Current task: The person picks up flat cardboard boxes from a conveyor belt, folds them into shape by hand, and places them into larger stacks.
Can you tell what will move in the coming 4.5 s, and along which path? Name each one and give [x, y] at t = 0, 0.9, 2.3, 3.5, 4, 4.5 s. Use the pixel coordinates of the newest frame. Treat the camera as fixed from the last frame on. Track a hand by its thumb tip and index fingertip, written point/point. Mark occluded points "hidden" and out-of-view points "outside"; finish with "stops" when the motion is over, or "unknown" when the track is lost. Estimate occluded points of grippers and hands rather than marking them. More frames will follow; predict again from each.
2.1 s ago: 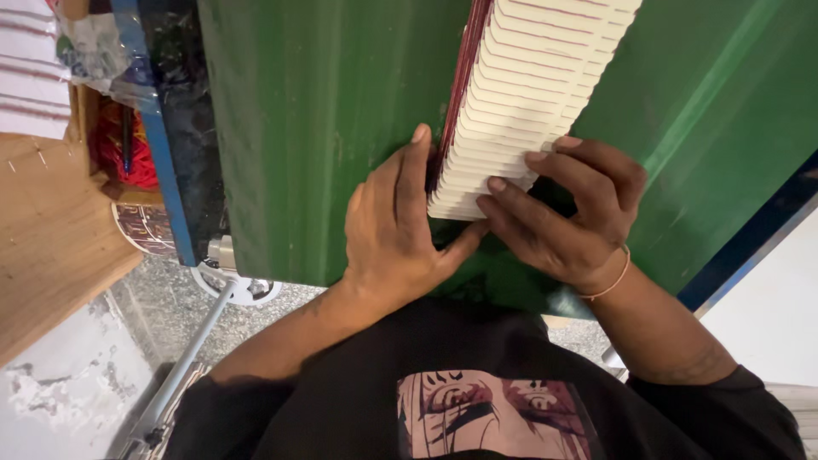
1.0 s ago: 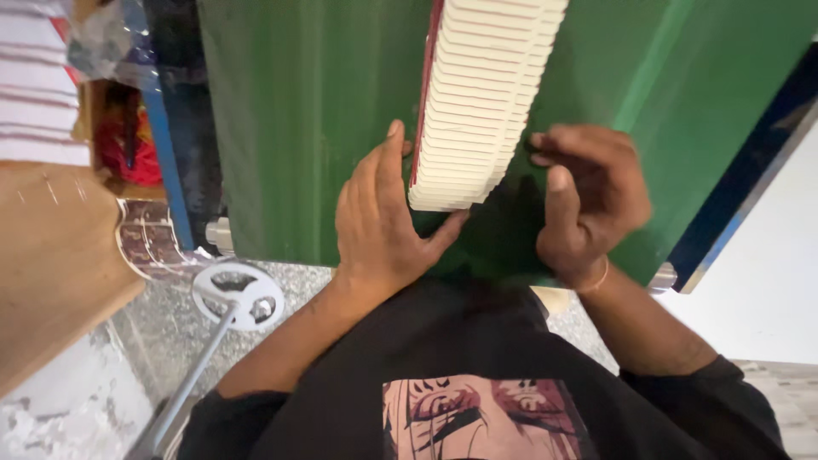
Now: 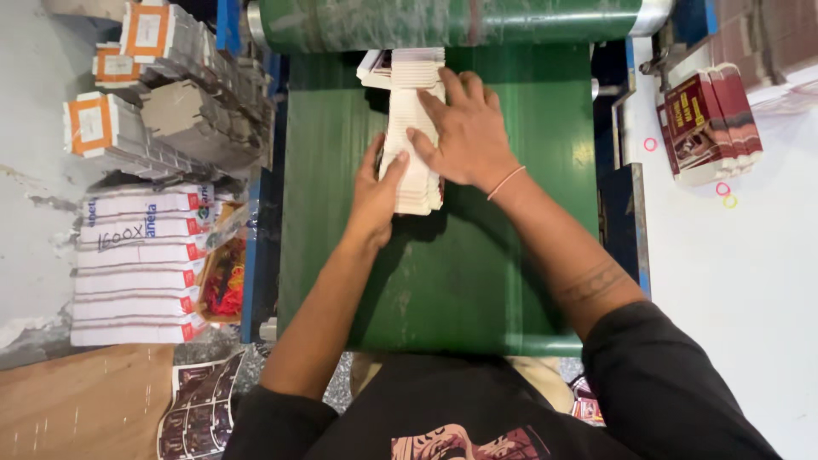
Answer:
stack of flat maroon cartons: [414, 151] [519, 99] [514, 206] [507, 278] [514, 284] [478, 294]
red rubber band: hidden hidden hidden [384, 245] [427, 237] [494, 226]
left hand: [404, 152]/[385, 131] [516, 182]/[516, 89] [251, 219]/[248, 221] [389, 254]/[391, 246] [469, 276]/[478, 277] [437, 267]/[466, 214]
right hand: [410, 134]/[421, 88] [513, 181]/[552, 93] [537, 255]/[560, 198] [539, 336]/[527, 237] [535, 322]/[515, 291] [500, 344]/[511, 260]

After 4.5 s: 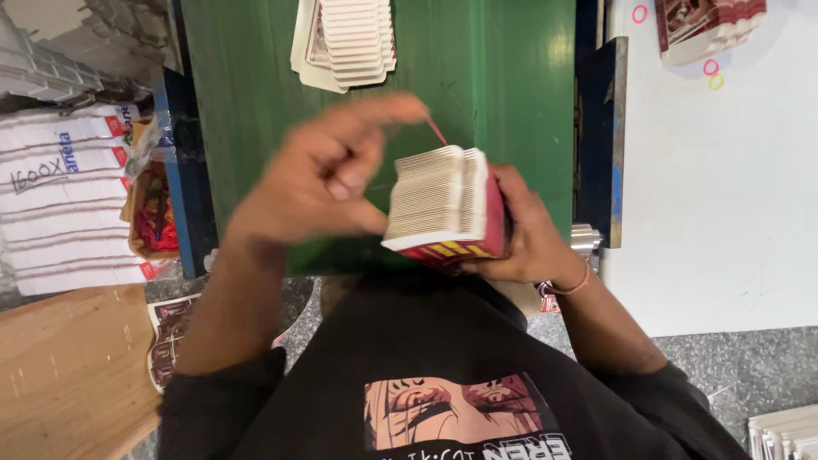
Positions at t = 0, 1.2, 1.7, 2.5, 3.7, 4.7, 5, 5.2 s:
stack of flat maroon cartons: [447, 211] [721, 183] [747, 195] stops
stack of flat maroon cartons: [345, 41] [345, 41] [334, 60] [350, 73] [344, 16] outside outside outside
left hand: [365, 196]/[399, 118] [283, 77]/[247, 47] [310, 75]/[293, 61] [344, 92]/[338, 84] [317, 12]/outside [444, 83]/outside [479, 10]/outside outside
right hand: [467, 266]/[473, 170] [699, 194]/[766, 185] [401, 72]/[396, 55] [391, 54]/[367, 56] [353, 49]/outside [455, 104]/outside [448, 56]/outside [471, 10]/outside

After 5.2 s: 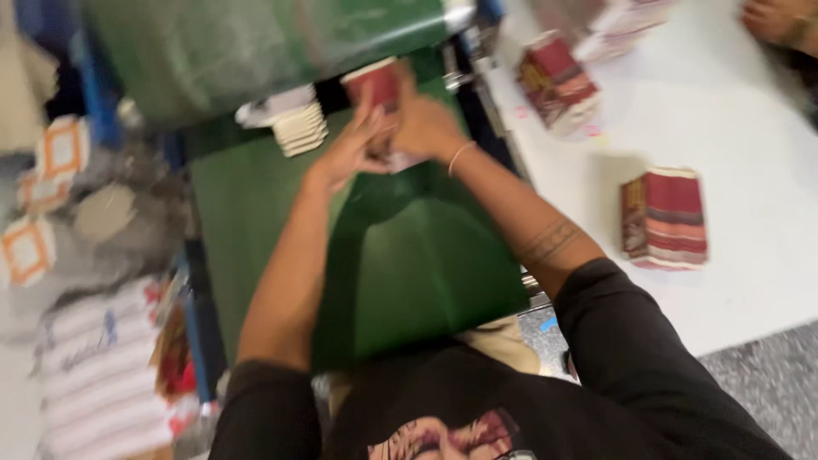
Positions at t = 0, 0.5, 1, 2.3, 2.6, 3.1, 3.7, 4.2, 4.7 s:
stack of flat maroon cartons: [381, 109] [406, 134] [409, 135] [396, 141] [393, 110] [417, 199] [443, 202] [414, 271] [415, 277]
stack of flat maroon cartons: [291, 121] [289, 115] [291, 107] [291, 147] stops
left hand: [374, 114]/[364, 87] [321, 139]/[260, 135] [345, 129]/[278, 132] [405, 206]/[370, 123] [411, 185]/[367, 89] [224, 291]/[221, 281] [188, 322]/[186, 333] [264, 294]/[266, 297] [383, 275]/[389, 261]
right hand: [383, 144]/[411, 69] [403, 156]/[436, 111] [407, 155]/[439, 111] [403, 202]/[410, 110] [388, 150]/[426, 67] [428, 229]/[441, 171] [455, 237]/[476, 182] [438, 304]/[411, 225] [459, 288]/[418, 274]

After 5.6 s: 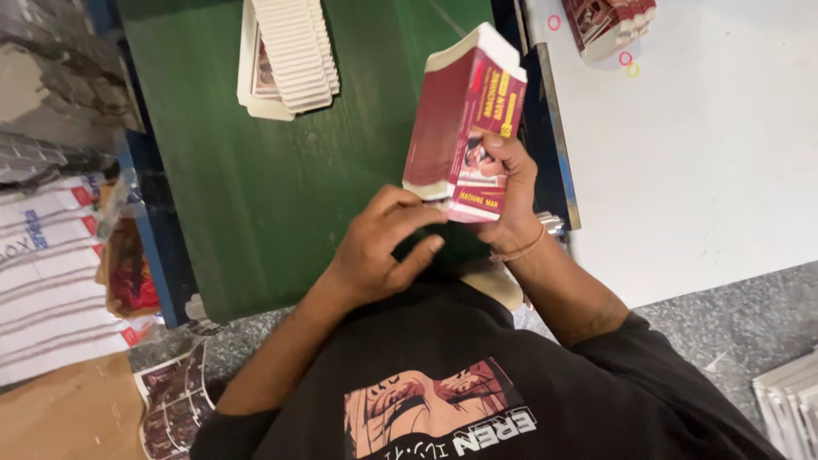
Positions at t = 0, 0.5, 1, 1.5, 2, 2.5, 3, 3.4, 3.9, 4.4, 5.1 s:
stack of flat maroon cartons: [467, 125] [689, 160] [715, 161] [715, 161] [715, 161] hidden hidden hidden hidden hidden hidden
stack of flat maroon cartons: [289, 57] [289, 57] [296, 58] [316, 43] [307, 46] [310, 29] [302, 29] [295, 28] [292, 28] [307, 47] outside
left hand: [440, 246]/[441, 216] [252, 152]/[241, 132] [281, 105]/[239, 76] [269, 81]/[283, 83] [308, 99]/[312, 83] [288, 49]/[294, 41] [295, 31]/outside [288, 39]/[262, 6] [291, 46]/[257, 15] [299, 74]/[276, 27] [406, 46]/outside
right hand: [493, 140]/[469, 129] [686, 153]/[702, 148] [483, 139]/[479, 108] [351, 56]/[336, 63] [339, 71]/[332, 84] [336, 70]/[350, 12] [315, 38]/outside [308, 50]/outside [301, 24]/outside [310, 34]/outside [388, 74]/outside

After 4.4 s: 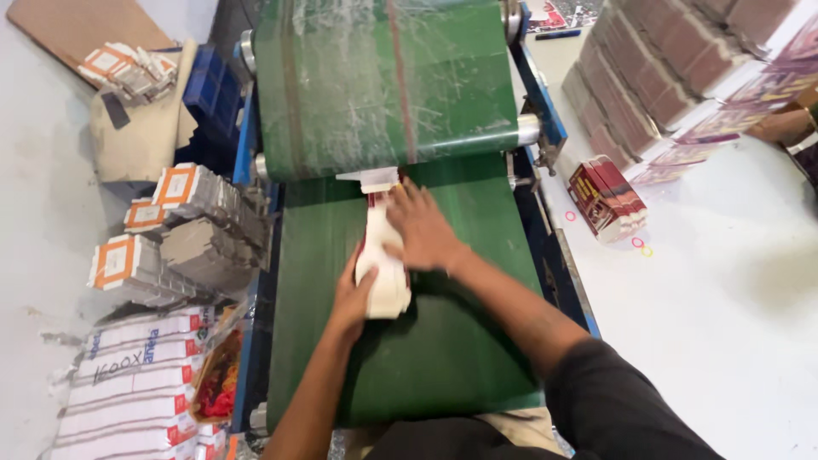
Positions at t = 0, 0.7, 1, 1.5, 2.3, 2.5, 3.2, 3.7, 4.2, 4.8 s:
stack of flat maroon cartons: [385, 256] [438, 228] [441, 230] [449, 250] [473, 253] [458, 245] [444, 253] [446, 228] [454, 225] [477, 327]
small bunch of flat maroon cartons: [371, 179] [371, 179] [371, 179] [356, 218] [384, 262] [438, 259] [428, 244] hidden hidden hidden
left hand: [376, 271]/[366, 246] [445, 260]/[429, 211] [435, 239]/[440, 224] [388, 234]/[348, 230] [377, 312]/[369, 289] [430, 305]/[420, 248] [429, 244]/[425, 244] [438, 213]/[421, 228] [448, 213]/[435, 215] [179, 430]/[180, 422]
right hand: [387, 249]/[393, 210] [432, 274]/[449, 206] [430, 246]/[462, 206] [440, 268]/[473, 223] [463, 266]/[499, 229] [436, 257]/[486, 213] [433, 275]/[477, 219] [438, 281]/[458, 210] [439, 230]/[481, 202] [479, 357]/[486, 302]

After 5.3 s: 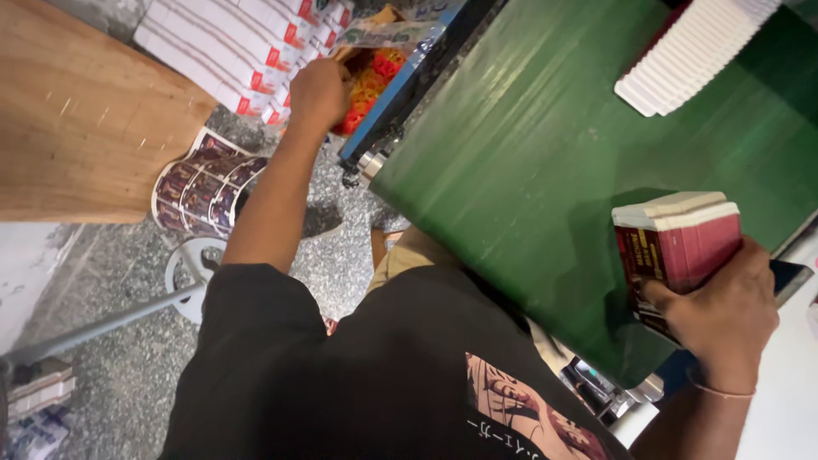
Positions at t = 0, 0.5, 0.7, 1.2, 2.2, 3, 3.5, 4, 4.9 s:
stack of flat maroon cartons: [677, 256] [688, 290] [705, 271] [721, 352] outside [803, 445] outside outside hidden
stack of flat maroon cartons: [693, 54] [693, 54] [693, 54] [693, 54] [693, 54] [693, 54] [657, 55] [681, 24] [630, 136]
left hand: [350, 86]/[348, 84] [416, 77]/[423, 73] [573, 176]/[579, 177] [673, 262]/[703, 243] [656, 327]/[679, 303] [611, 123]/[625, 59] [611, 153]/[606, 45] outside [599, 150]/[602, 100]
right hand: [646, 284]/[740, 253] [654, 325]/[709, 259] [649, 314]/[676, 225] [670, 355]/[644, 273] [750, 301]/[735, 274] [786, 433]/outside [757, 295]/outside [660, 258]/[717, 244] [601, 217]/[755, 166]

